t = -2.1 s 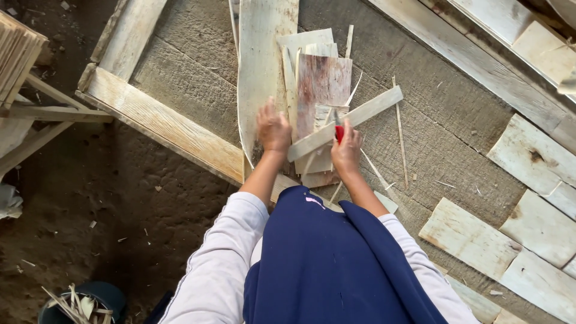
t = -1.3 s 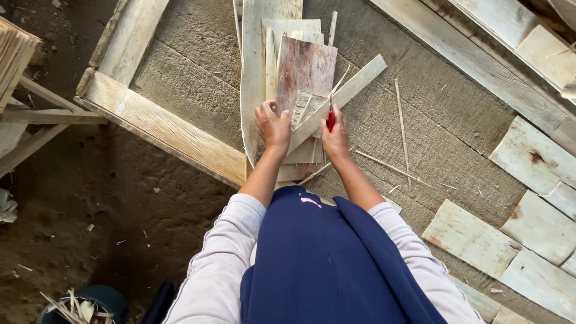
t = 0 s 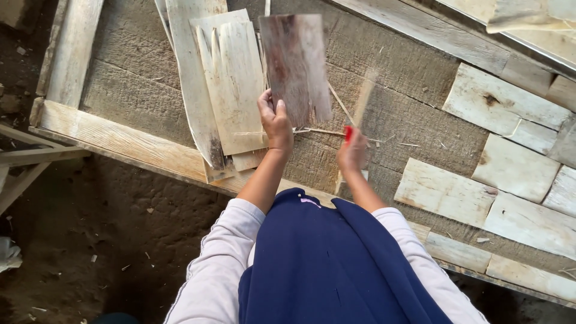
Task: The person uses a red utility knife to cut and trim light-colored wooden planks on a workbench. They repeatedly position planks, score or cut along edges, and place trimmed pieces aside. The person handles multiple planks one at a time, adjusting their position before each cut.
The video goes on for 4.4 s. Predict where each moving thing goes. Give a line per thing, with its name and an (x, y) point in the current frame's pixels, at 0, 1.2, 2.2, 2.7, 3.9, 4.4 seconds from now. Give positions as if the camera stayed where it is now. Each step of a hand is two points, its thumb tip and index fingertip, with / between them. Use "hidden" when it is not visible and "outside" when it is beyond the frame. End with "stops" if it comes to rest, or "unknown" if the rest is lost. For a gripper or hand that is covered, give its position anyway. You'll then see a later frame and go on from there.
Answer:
red utility knife: (348, 134) (349, 129) (390, 125) (398, 136) (384, 138) (387, 140)
flat wooden straightedge strip: (357, 121) (359, 120) (397, 112) (398, 126) (342, 151) (342, 151)
reddish-brown veneer rectangle: (294, 70) (301, 67) (332, 84) (348, 104) (380, 86) (378, 93)
long thin wood sliver: (342, 106) hidden (290, 66) stops
left hand: (282, 103)/(273, 91) (284, 103)/(273, 92) (299, 102)/(296, 91) (327, 105)/(331, 95) (343, 121)/(339, 117) (339, 111)/(339, 111)
right hand: (345, 143)/(349, 128) (349, 136)/(352, 128) (383, 125)/(389, 124) (385, 137)/(393, 134) (370, 129)/(380, 126) (376, 135)/(385, 128)

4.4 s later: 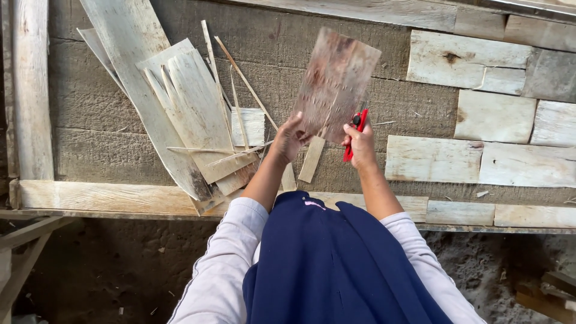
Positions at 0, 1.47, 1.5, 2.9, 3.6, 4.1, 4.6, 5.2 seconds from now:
red utility knife: (357, 129) (442, 115) (442, 114) (382, 80) (396, 76) stops
flat wooden straightedge strip: (314, 155) (324, 121) (325, 121) (324, 136) stops
reddish-brown veneer rectangle: (336, 86) (400, 81) (400, 80) (355, 50) (369, 48) stops
left hand: (303, 114)/(305, 112) (332, 112)/(322, 93) (330, 114)/(323, 94) (313, 73)/(311, 64) (329, 74)/(325, 64) (329, 73)/(328, 62) stops
right hand: (346, 126)/(353, 117) (428, 112)/(438, 103) (427, 111)/(438, 102) (382, 92)/(385, 78) (394, 86)/(400, 73) stops

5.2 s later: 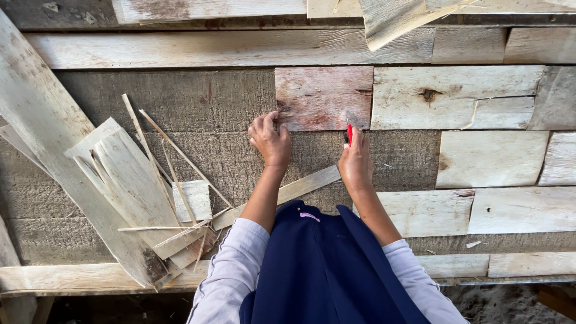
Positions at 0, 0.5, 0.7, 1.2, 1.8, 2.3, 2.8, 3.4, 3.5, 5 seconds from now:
red utility knife: (349, 132) (349, 133) (349, 132) (352, 135) (294, 185) (240, 196) (185, 217) (191, 199) (194, 202) hidden
pale veneer piece with split end: (133, 189) (133, 189) (133, 189) (133, 189) (133, 189) (133, 189) (141, 189) (44, 233) (39, 237) (98, 195)
small whitish square veneer offcut: (192, 201) (192, 201) (192, 201) (192, 201) (192, 201) (192, 201) (192, 201) (171, 208) (173, 208) (84, 235)
left hand: (283, 128)/(277, 115) (283, 128)/(277, 116) (284, 128)/(277, 116) (284, 128)/(278, 116) (244, 174)/(247, 165) (212, 207)/(211, 199) (155, 220)/(131, 219) (74, 255)/(51, 251) (68, 260)/(45, 256) (106, 232)/(88, 221)
right hand: (349, 147)/(354, 128) (350, 148)/(355, 129) (348, 148)/(354, 129) (349, 146)/(355, 131) (301, 198)/(291, 176) (237, 202)/(236, 194) (185, 234)/(182, 203) (192, 208)/(190, 194) (197, 213)/(195, 197) (233, 186)/(226, 177)

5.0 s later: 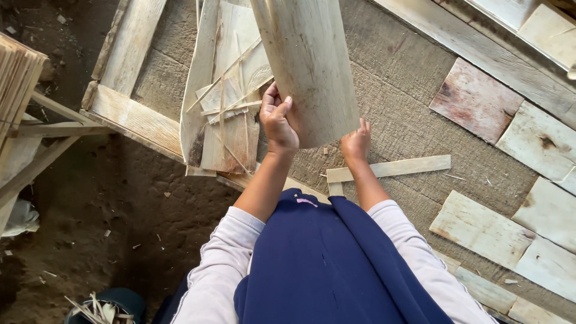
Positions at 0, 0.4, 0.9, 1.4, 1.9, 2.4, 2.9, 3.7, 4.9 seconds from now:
red utility knife: hidden hidden (361, 163) (459, 115) (403, 146) (368, 161) (372, 167) (373, 175) (400, 169)
flat wooden straightedge strip: (389, 168) (389, 168) (391, 170) (442, 123) (384, 155) (372, 145) stops
pale veneer piece with split end: (308, 63) (331, 72) (339, 83) (355, 112) (354, 141) stops
left hand: (289, 99)/(279, 81) (303, 101)/(298, 81) (309, 111)/(309, 92) (308, 129)/(316, 107) (336, 123)/(350, 113) (347, 153)/(357, 129) (362, 160)/(367, 134) (364, 163)/(366, 133) (363, 169)/(369, 130)
right hand: (348, 135)/(350, 124) (351, 153)/(347, 145) (368, 173)/(365, 162) (449, 117)/(460, 114) (385, 152)/(399, 145) (363, 169)/(379, 143) (362, 175)/(379, 150) (363, 179)/(372, 167) (385, 171)/(395, 166)

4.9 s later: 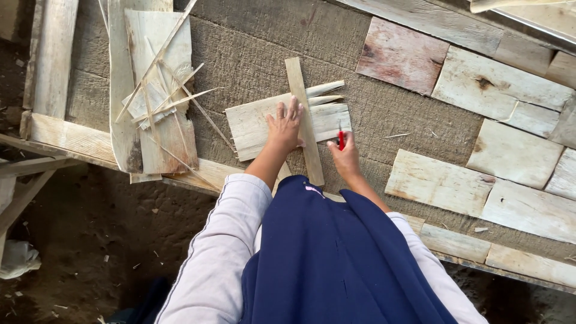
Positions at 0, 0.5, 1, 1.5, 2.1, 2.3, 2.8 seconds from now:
red utility knife: (341, 140) (327, 118) (311, 103) (309, 110) (316, 140) (318, 149) (323, 123)
right hand: (326, 145)/(336, 137) (317, 123)/(326, 120) (302, 110)/(313, 106) (305, 120)/(313, 116) (312, 152)/(321, 147) (314, 161)/(322, 156) (313, 129)/(324, 129)

